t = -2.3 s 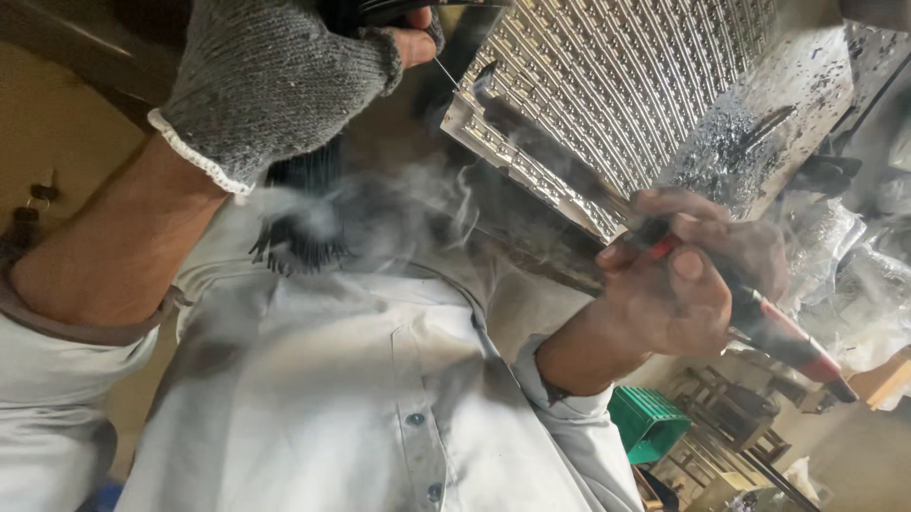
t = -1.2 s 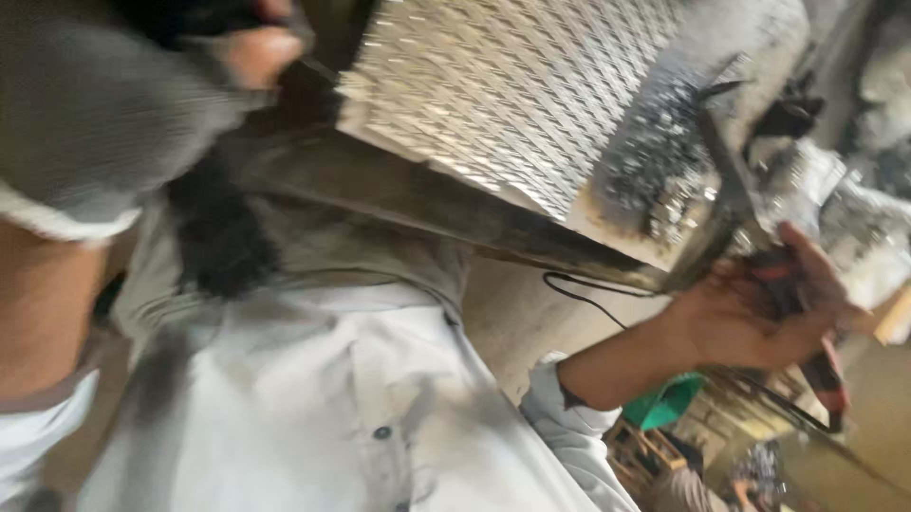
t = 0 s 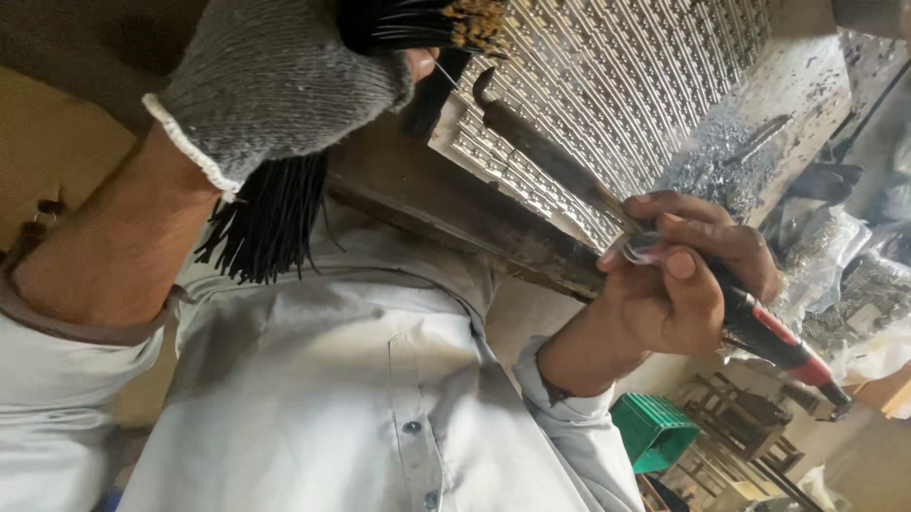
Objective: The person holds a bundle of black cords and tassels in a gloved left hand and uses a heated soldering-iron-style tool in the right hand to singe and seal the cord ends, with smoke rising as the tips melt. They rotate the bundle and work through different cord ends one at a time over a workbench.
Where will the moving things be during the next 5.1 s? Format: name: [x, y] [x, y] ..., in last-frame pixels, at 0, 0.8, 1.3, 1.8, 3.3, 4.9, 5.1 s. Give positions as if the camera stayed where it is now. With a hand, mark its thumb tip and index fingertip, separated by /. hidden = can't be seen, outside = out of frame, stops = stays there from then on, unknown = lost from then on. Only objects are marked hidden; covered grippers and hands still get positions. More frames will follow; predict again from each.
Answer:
red and black soldering iron: [652, 245] [568, 285] [790, 323] [778, 300] [650, 223] [778, 301] [781, 295]
bundle of black cords: [289, 168] [296, 171] [280, 163] hidden [310, 161] hidden [289, 143]
left hand: [414, 65]/[387, 49] [412, 67]/[400, 53] [392, 63]/[371, 47] unknown
right hand: [695, 253]/[685, 239] [576, 288]/[570, 292] [825, 352]/[818, 324] [809, 316]/[808, 302] [694, 230]/[687, 216] [802, 311]/[799, 301] [812, 306]/[813, 297]

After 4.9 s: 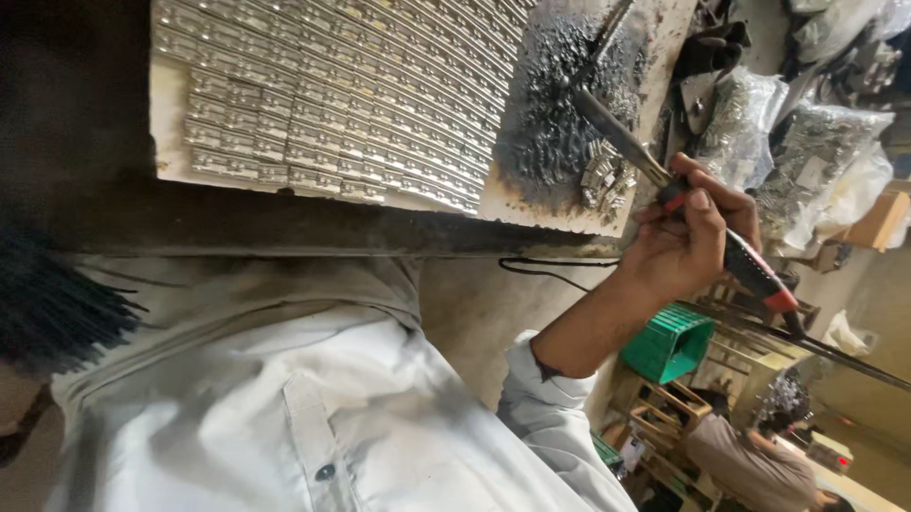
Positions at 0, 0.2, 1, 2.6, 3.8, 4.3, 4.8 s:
red and black soldering iron: [682, 198] [681, 192] [465, 149] [683, 200] [444, 122] [721, 193] [697, 197]
bundle of black cords: hidden outside [46, 202] outside [44, 180] outside outside
right hand: [706, 202]/[702, 191] [712, 194]/[712, 183] [504, 147]/[503, 139] [729, 204]/[718, 195] [465, 104]/[471, 85] [767, 201]/[758, 184] [732, 197]/[725, 182]

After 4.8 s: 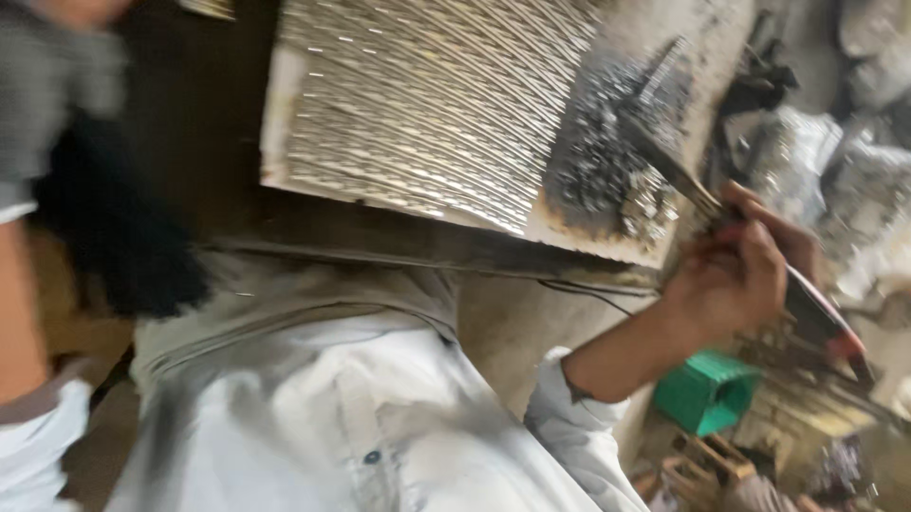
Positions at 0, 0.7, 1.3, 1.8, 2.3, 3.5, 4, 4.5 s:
red and black soldering iron: [730, 229] [538, 125] [495, 123] [768, 212] [731, 225] [504, 93] [786, 211] [732, 220]
bundle of black cords: [83, 164] [158, 162] [156, 163] [136, 149] hidden [197, 154] [175, 151] [105, 260]
left hand: [153, 14]/[169, 18] [238, 16]/[246, 8] [239, 8]/[248, 9] outside unknown
right hand: [766, 230]/[759, 215] [576, 117]/[568, 100] [511, 102]/[517, 88] [822, 223]/[810, 205] [763, 224]/[753, 214] [523, 71]/[533, 62] [851, 221]/[831, 201] [774, 218]/[770, 206]

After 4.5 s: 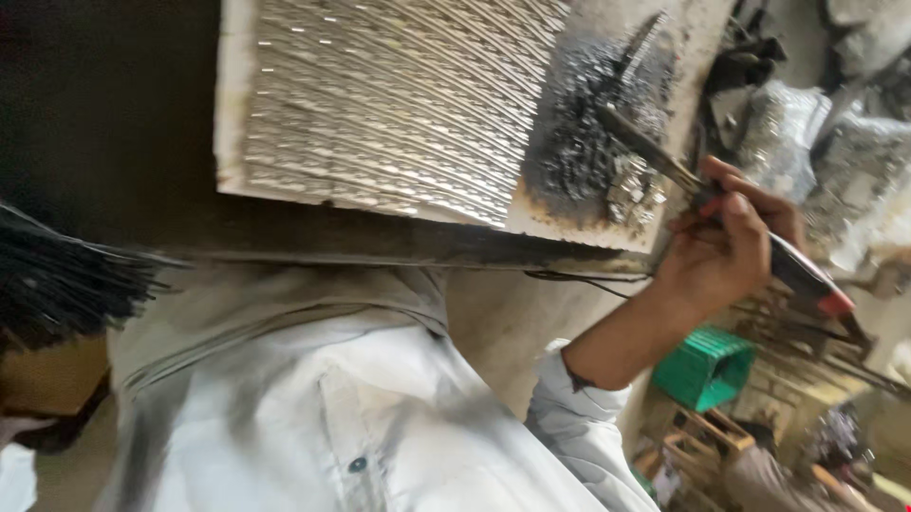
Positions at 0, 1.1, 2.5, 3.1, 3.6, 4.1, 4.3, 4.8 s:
red and black soldering iron: [715, 201] [483, 249] [712, 204] [512, 233] [459, 239] [472, 231] [498, 179] [709, 225]
bundle of black cords: [50, 277] [131, 295] [106, 276] [106, 276] [127, 278] [135, 277] [134, 275] [111, 280]
left hand: [158, 44]/[134, 12] [220, 159]/[185, 146] [194, 124]/[145, 84] [203, 132]/[169, 129] [206, 123]/[184, 117] [207, 126]/[201, 120] [211, 126]/[201, 122] [189, 120]/[165, 108]
right hand: [756, 197]/[753, 185] [512, 254]/[502, 236] [748, 208]/[743, 192] [545, 242]/[536, 217] [482, 250]/[478, 245] [510, 218]/[499, 221] [540, 158]/[533, 162] [756, 240]/[742, 215]

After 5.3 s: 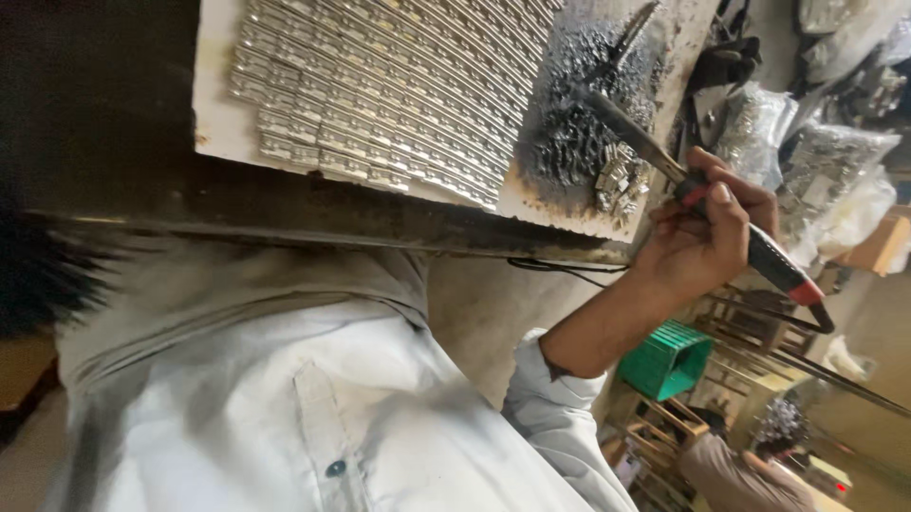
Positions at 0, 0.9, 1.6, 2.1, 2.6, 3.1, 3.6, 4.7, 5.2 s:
red and black soldering iron: [697, 192] [509, 199] [429, 258] [707, 228] [690, 205] [518, 199] [506, 170] [458, 178] [698, 191]
bundle of black cords: [28, 270] [72, 216] [105, 221] [66, 221] [49, 209] [32, 195] [64, 207] [107, 224] [100, 223]
left hand: [167, 66]/[132, 42] [202, 68]/[154, 46] [200, 69]/[166, 55] [151, 81]/[99, 53] unknown
right hand: [735, 194]/[730, 186] [550, 197]/[546, 183] [438, 249]/[450, 231] [740, 240]/[731, 221] [726, 210]/[725, 199] [561, 202]/[556, 184] [550, 166]/[550, 158] [485, 169]/[491, 166] [753, 217]/[742, 193]

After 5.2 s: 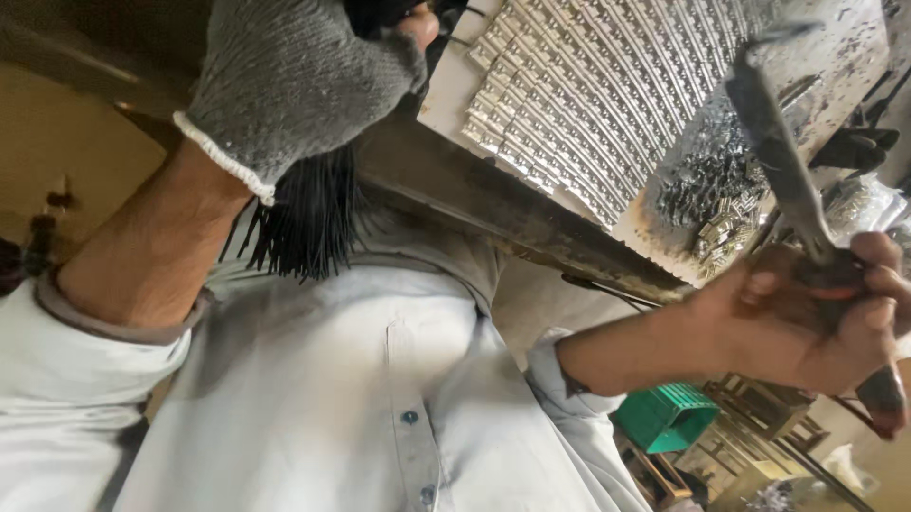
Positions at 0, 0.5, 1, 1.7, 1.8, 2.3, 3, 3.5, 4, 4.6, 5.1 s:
red and black soldering iron: [828, 270] [806, 296] [809, 288] [693, 194] [691, 192] [653, 213] [810, 288] [802, 272] [707, 181] [674, 185] [852, 298]
bundle of black cords: [316, 164] [316, 146] [317, 124] [338, 126] [337, 131] [337, 128] [324, 125] [295, 105] [320, 108] stops
right hand: [881, 308]/[873, 284] [849, 315]/[836, 302] [852, 309]/[841, 295] [746, 203]/[728, 190] [742, 197]/[728, 185] [668, 205]/[671, 199] [845, 307]/[837, 298] [840, 290]/[832, 279] [773, 191]/[753, 179] [709, 177]/[701, 179] [900, 325]/[889, 307]

